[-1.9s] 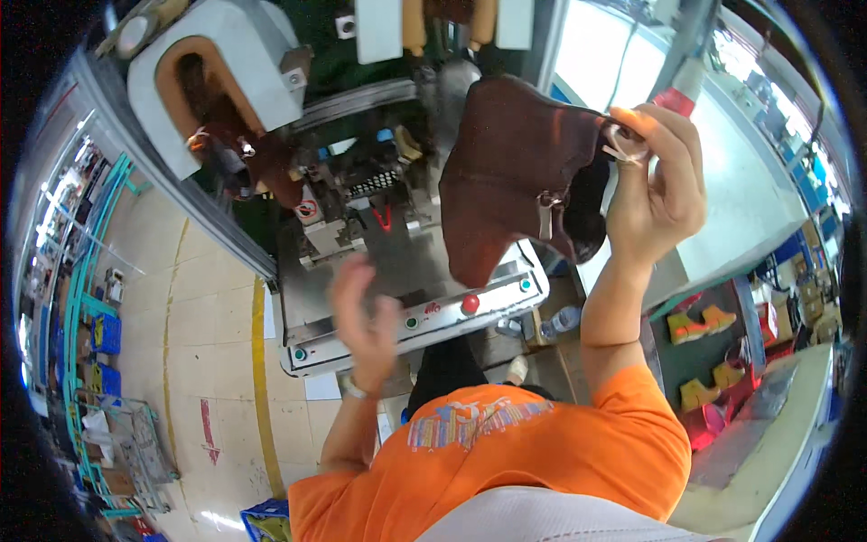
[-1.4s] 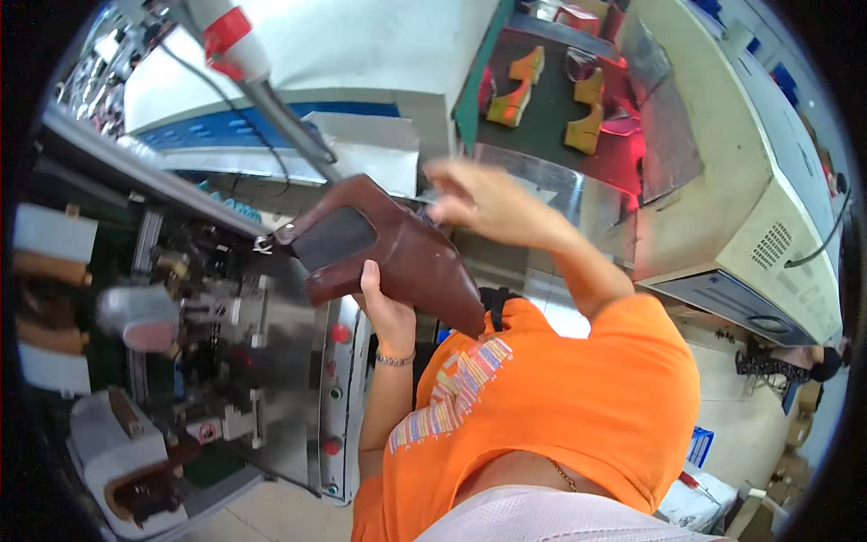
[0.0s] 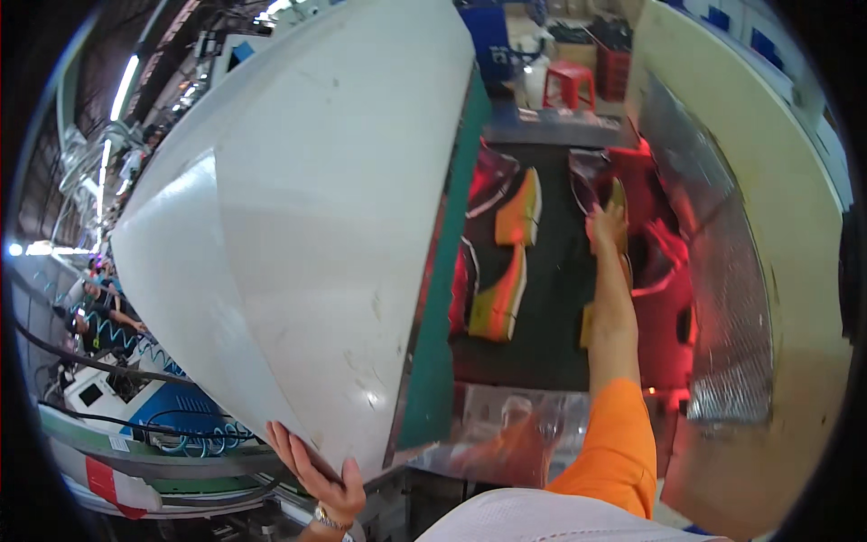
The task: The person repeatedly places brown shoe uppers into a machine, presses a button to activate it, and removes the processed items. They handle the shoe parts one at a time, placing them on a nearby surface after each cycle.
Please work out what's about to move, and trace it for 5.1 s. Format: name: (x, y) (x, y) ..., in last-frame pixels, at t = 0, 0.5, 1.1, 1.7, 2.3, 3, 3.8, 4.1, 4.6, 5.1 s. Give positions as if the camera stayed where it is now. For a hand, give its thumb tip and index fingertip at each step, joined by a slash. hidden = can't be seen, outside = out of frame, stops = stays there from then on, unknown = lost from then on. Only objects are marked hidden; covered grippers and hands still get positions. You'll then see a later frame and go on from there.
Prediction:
brown leather boot upper: (589, 176) (588, 189) (520, 527) outside outside outside outside outside outside outside
left hand: (346, 462)/(286, 434) (368, 471)/(314, 445) (407, 539)/(380, 516) outside outside outside outside outside outside outside
right hand: (591, 214)/(601, 205) (597, 181)/(602, 171) (572, 483)/(505, 460) outside outside (352, 476)/(359, 472) (357, 500)/(370, 496) (346, 505)/(358, 497) (340, 541)/(308, 527) outside

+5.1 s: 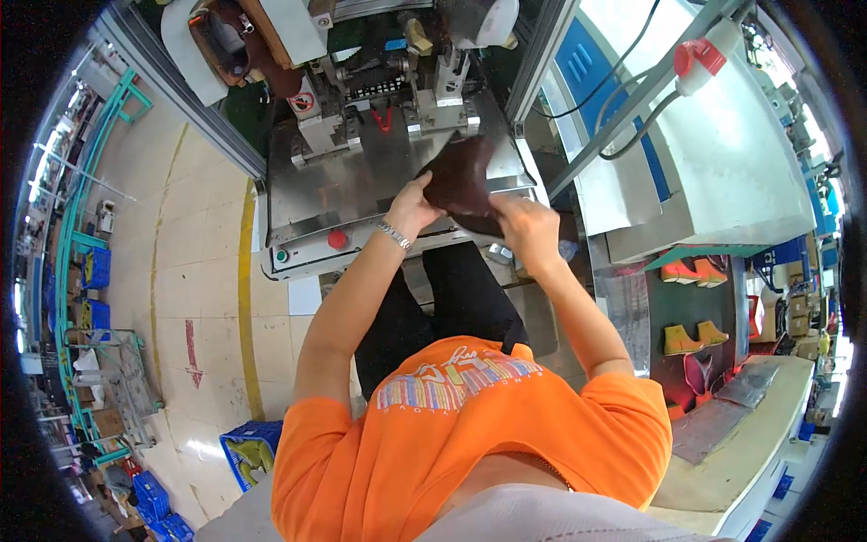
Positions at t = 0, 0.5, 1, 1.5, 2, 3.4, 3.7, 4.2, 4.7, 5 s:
brown leather boot upper: (463, 183) (480, 180) (473, 31) (476, 17) (472, 20) (480, 20) (473, 15) (473, 17) (475, 6) (475, 6)
left hand: (429, 168)/(444, 170) (436, 124)/(451, 119) outside (518, 107)/(528, 63) (503, 116)/(511, 69) (480, 119)/(501, 79) (475, 128)/(499, 77) (477, 134)/(500, 83) (326, 112)/(325, 87) (340, 270)/(339, 268)
right hand: (499, 218)/(494, 200) (509, 128)/(488, 120) outside (477, 92)/(458, 95) (478, 97)/(460, 97) (480, 92)/(465, 87) (471, 78)/(457, 73) (460, 84)/(451, 76) (525, 180)/(545, 166) (525, 203)/(547, 190)

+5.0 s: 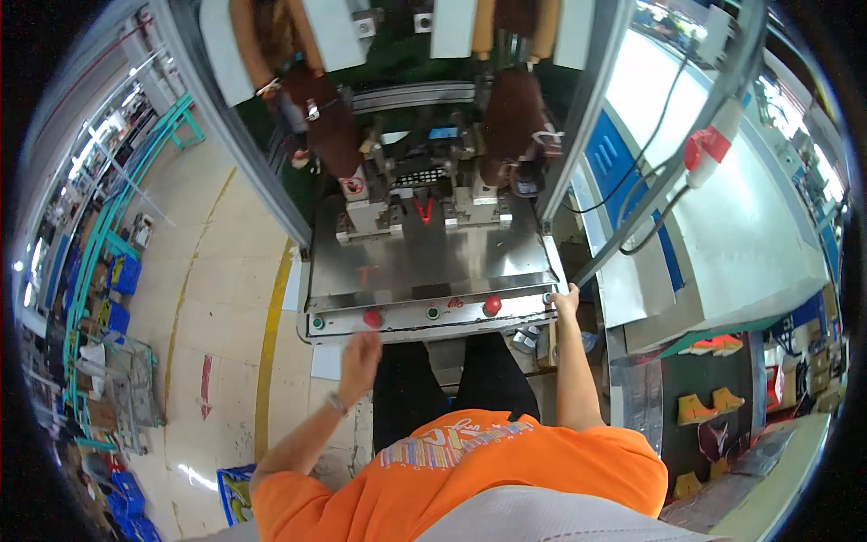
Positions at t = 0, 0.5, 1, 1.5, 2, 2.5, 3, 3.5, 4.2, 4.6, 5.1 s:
brown leather boot upper: (318, 119) (318, 119) (307, 132) (320, 141) (596, 349) (653, 418) (680, 394) (707, 361) stops
brown leather boot upper: (715, 438) (715, 438) (715, 438) (715, 438) (715, 438) (715, 438) (715, 438) (715, 438) (715, 438) (738, 405) (733, 383)
left hand: (372, 346)/(371, 345) (389, 446)/(390, 448) (397, 440)/(398, 442) (395, 451)/(395, 453) (374, 440)/(373, 442) (372, 431)/(371, 432) (356, 431)/(354, 433) (561, 365)/(577, 354) (683, 324)/(714, 304) (684, 324)/(715, 305) (686, 348)/(687, 356)
right hand: (548, 295)/(570, 282) (446, 220)/(438, 210) (294, 85)/(290, 78) (352, 24)/(341, 12) (652, 347)/(650, 335) (655, 424)/(662, 435) (678, 413)/(688, 410) (666, 379)/(676, 383) (716, 422)/(709, 423) (737, 434)/(729, 425) (714, 472)/(699, 434)

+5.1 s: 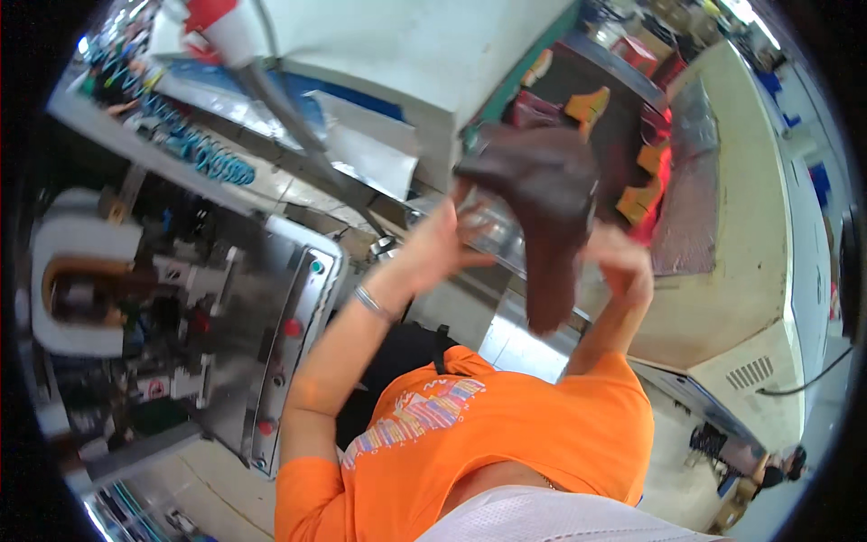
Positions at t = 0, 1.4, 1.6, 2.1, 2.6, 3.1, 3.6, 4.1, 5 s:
brown leather boot upper: (539, 203) (108, 444) (102, 427) (100, 444) (96, 426) (99, 435) (95, 422) (94, 419) (102, 439)
left hand: (446, 193)/(474, 178) (97, 448)/(93, 437) (90, 426)/(88, 422) (116, 463)/(107, 467) (139, 459)/(119, 450) (144, 448)/(121, 444) (145, 454)/(121, 444) (151, 458)/(126, 445) (260, 464)/(248, 471)
right hand: (645, 288)/(580, 250) (85, 407)/(82, 403) (78, 385)/(76, 383) (130, 384)/(131, 370) (142, 362)/(145, 373) (143, 377)/(143, 391) (154, 373)/(150, 379) (155, 371)/(151, 377) (152, 386)/(147, 383)

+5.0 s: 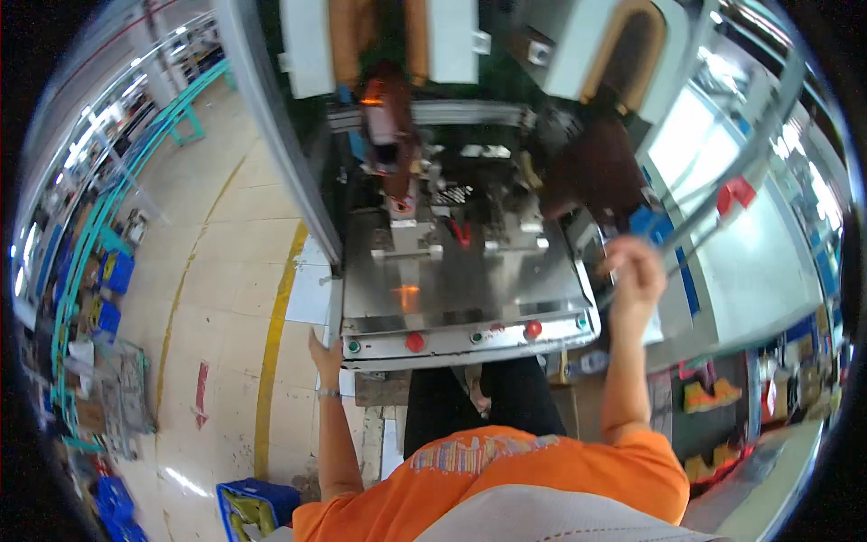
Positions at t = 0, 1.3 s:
brown leather boot upper: (596, 173) (636, 385)
left hand: (342, 337)/(320, 323) (635, 364)/(633, 354)
right hand: (607, 254)/(605, 247) (653, 421)/(647, 407)

